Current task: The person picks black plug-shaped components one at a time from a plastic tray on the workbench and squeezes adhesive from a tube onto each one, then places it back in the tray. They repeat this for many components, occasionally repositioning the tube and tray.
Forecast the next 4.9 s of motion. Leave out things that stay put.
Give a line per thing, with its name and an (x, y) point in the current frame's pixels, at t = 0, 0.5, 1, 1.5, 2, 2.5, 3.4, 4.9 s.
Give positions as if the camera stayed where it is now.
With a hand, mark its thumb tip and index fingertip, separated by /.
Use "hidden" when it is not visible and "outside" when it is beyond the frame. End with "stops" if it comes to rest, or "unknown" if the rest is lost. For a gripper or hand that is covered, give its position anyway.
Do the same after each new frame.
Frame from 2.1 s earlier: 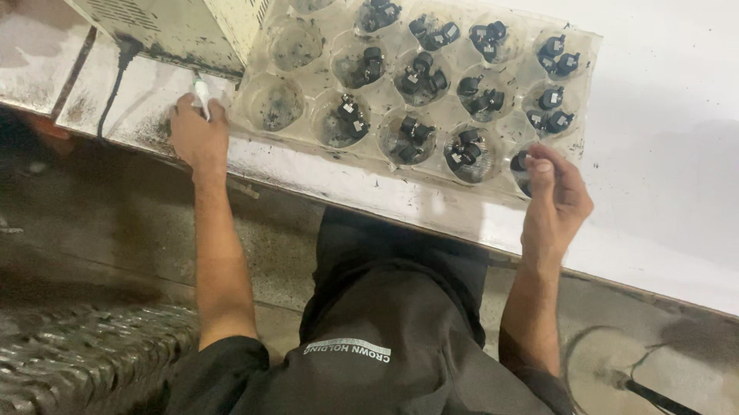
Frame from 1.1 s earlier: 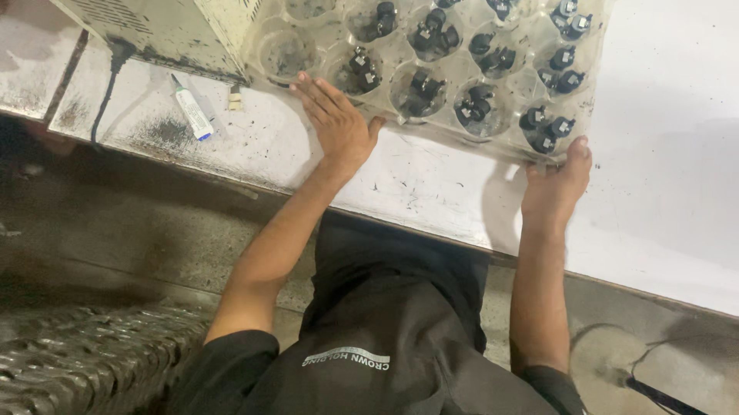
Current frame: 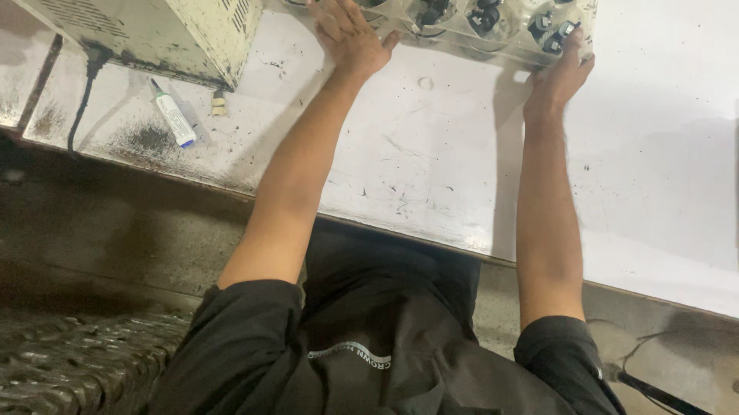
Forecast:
clear plastic tray of components: (439, 21) (434, 21) (425, 26) stops
left hand: (406, 25)/outside (398, 33)/outside (381, 161)/(349, 130) (393, 184)/(376, 166) stops
right hand: (586, 14)/(597, 37) (569, 26)/(595, 34) (545, 72)/(573, 75) (455, 136)/(464, 115) (446, 144)/(447, 135) stops

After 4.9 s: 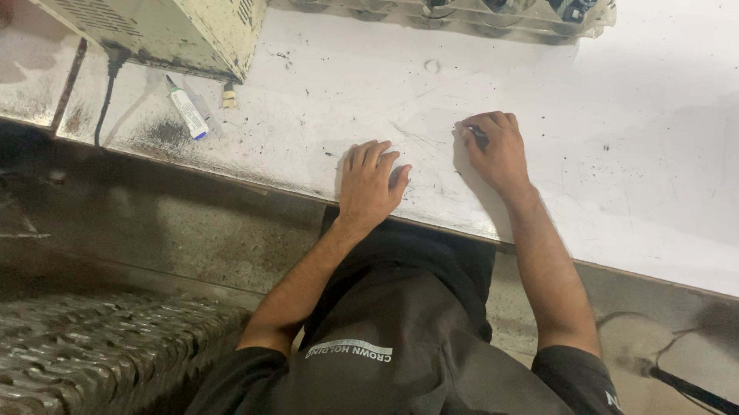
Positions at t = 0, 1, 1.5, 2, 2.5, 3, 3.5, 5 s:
clear plastic tray of components: (441, 13) (441, 13) outside outside outside (430, 23) (423, 55) (423, 55)
white adhesive tube: (188, 113) (188, 113) (188, 113) (188, 113) (188, 113) (188, 113) (188, 113) (417, 167)
small clear nozzle cap: (170, 81) (170, 81) (170, 81) (170, 81) (170, 81) (170, 81) (170, 81) (378, 129)
left hand: (408, 171)/(395, 155) (408, 170)/(396, 153) outside outside (349, 8)/(346, 21) (325, 98)/(320, 103) (304, 118)/(309, 127) (433, 189)/(420, 154)
right hand: (466, 132)/(466, 124) (465, 132)/(466, 124) (490, 98)/(492, 91) (523, 9)/(512, 11) (523, 40)/(516, 41) (516, 130)/(508, 131) (519, 157)/(506, 155) (459, 190)/(439, 174)

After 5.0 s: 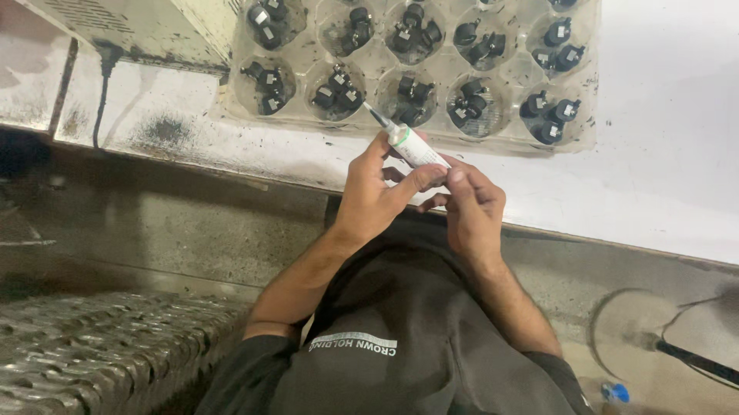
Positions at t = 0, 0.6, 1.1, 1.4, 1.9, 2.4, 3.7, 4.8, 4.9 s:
white adhesive tube: (416, 150) (422, 155) (422, 158) (428, 163) (440, 178) (465, 180) (469, 174) (436, 207) (433, 215)
small clear nozzle cap: (374, 113) (390, 112) (387, 105) (403, 114) (431, 132) (486, 150) (501, 126) (430, 216) (428, 224)
left hand: (433, 173)/(419, 139) (441, 171)/(422, 144) (434, 179)/(431, 151) (434, 183)/(434, 151) (447, 197)/(449, 173) (447, 200)/(448, 196) (448, 204)/(433, 205) (431, 209)/(442, 201) (424, 211)/(439, 203)
right hand: (459, 173)/(439, 159) (436, 187)/(430, 173) (433, 193)/(431, 190) (435, 189)/(431, 183) (451, 203)/(447, 191) (458, 198)/(456, 187) (462, 197)/(461, 195) (454, 212)/(450, 194) (453, 218)/(449, 199)

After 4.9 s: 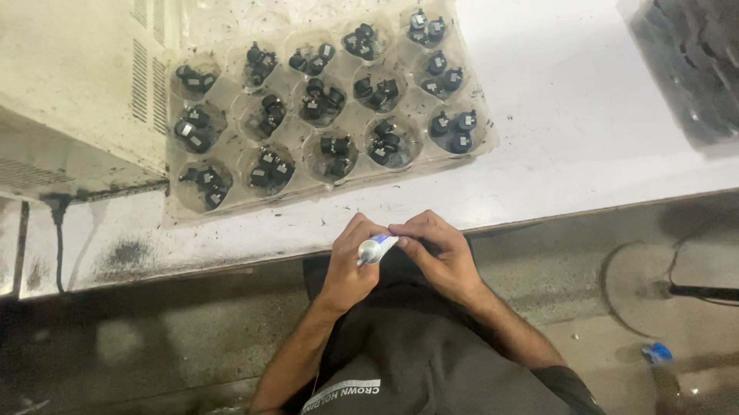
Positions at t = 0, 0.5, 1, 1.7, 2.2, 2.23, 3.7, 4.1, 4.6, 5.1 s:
white adhesive tube: (375, 248) (386, 237) (399, 226) (400, 202) (364, 192) (363, 190) (373, 178) (376, 176) (387, 185) (394, 180)
small clear nozzle cap: (361, 259) (383, 222) (405, 198) (400, 159) (334, 138) (330, 137) (348, 126) (347, 133) (362, 145) (372, 134)
left hand: (378, 246)/(386, 234) (394, 251)/(396, 244) (395, 242)/(400, 237) (398, 228)/(390, 227) (366, 199)/(373, 188) (364, 198)/(372, 188) (377, 193)/(379, 177) (382, 193)/(381, 177) (389, 203)/(383, 180) (400, 218)/(395, 207)
right hand: (403, 243)/(393, 228) (407, 253)/(400, 239) (411, 244)/(406, 235) (413, 222)/(411, 219) (404, 232)/(395, 218) (406, 235)/(393, 222) (412, 232)/(383, 220) (407, 223)/(398, 202) (410, 213)/(405, 199) (415, 206)/(410, 197)

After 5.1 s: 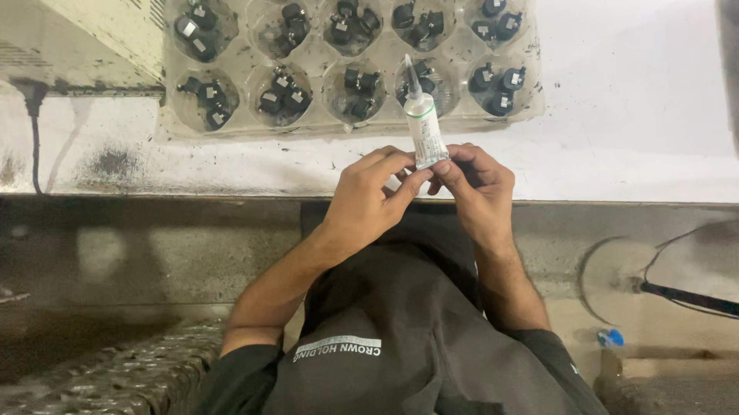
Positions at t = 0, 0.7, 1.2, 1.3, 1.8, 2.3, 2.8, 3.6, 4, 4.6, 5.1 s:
white adhesive tube: (425, 130) (432, 167) (431, 159) (427, 161) (389, 163) (399, 164) (406, 169) (399, 166) (401, 162) (401, 176) (413, 189)
small clear nozzle cap: (411, 71) (447, 162) (450, 145) (442, 151) (377, 94) (388, 96) (408, 116) (358, 123) (359, 114) (361, 127) (377, 167)
left hand: (426, 175)/(421, 161) (420, 183)/(422, 167) (419, 174)/(421, 159) (427, 191)/(417, 144) (385, 153)/(386, 128) (392, 153)/(398, 133) (416, 188)/(413, 148) (406, 181)/(395, 142) (413, 176)/(398, 130) (387, 159)/(383, 133) (406, 190)/(397, 165)
right hand: (441, 164)/(437, 153) (440, 179)/(437, 160) (439, 172)/(439, 168) (438, 176)/(439, 168) (422, 219)/(410, 204) (422, 221)/(410, 204) (427, 228)/(410, 206) (434, 196)/(424, 172) (430, 199)/(426, 173) (421, 209)/(417, 176) (427, 213)/(426, 190)

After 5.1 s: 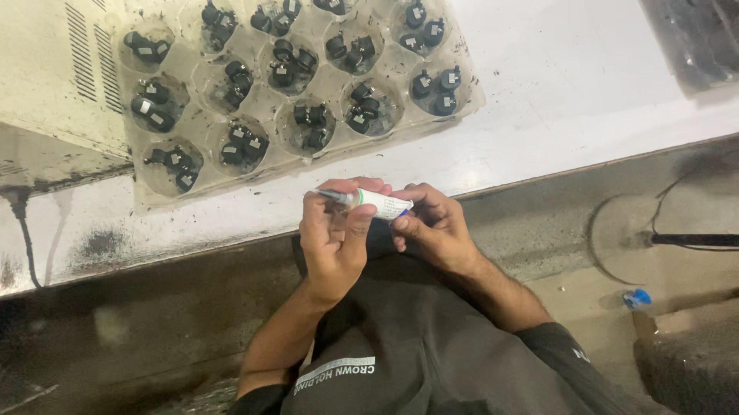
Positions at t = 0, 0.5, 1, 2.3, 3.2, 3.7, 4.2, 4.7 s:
white adhesive tube: (379, 204) (374, 200) (380, 195) (448, 127) (539, 100) (529, 114) (525, 115) (525, 108)
small clear nozzle cap: (330, 195) (324, 183) (332, 180) (86, 210) (98, 210) stops
black plug-shaped component: hidden hidden hidden hidden hidden outside (342, 11) (359, 43)
left hand: (368, 208)/(353, 187) (355, 198)/(348, 178) (332, 190)/(348, 163) (97, 202)/(85, 206) (395, 111)/(386, 95) (352, 13)/outside outside (380, 41)/(380, 39)
right hand: (401, 222)/(395, 201) (397, 222)/(383, 193) (399, 210)/(380, 189) (464, 145)/(452, 125) (551, 116)/(546, 99) (541, 130)/(537, 112) (535, 130)/(532, 114) (537, 121)/(535, 107)

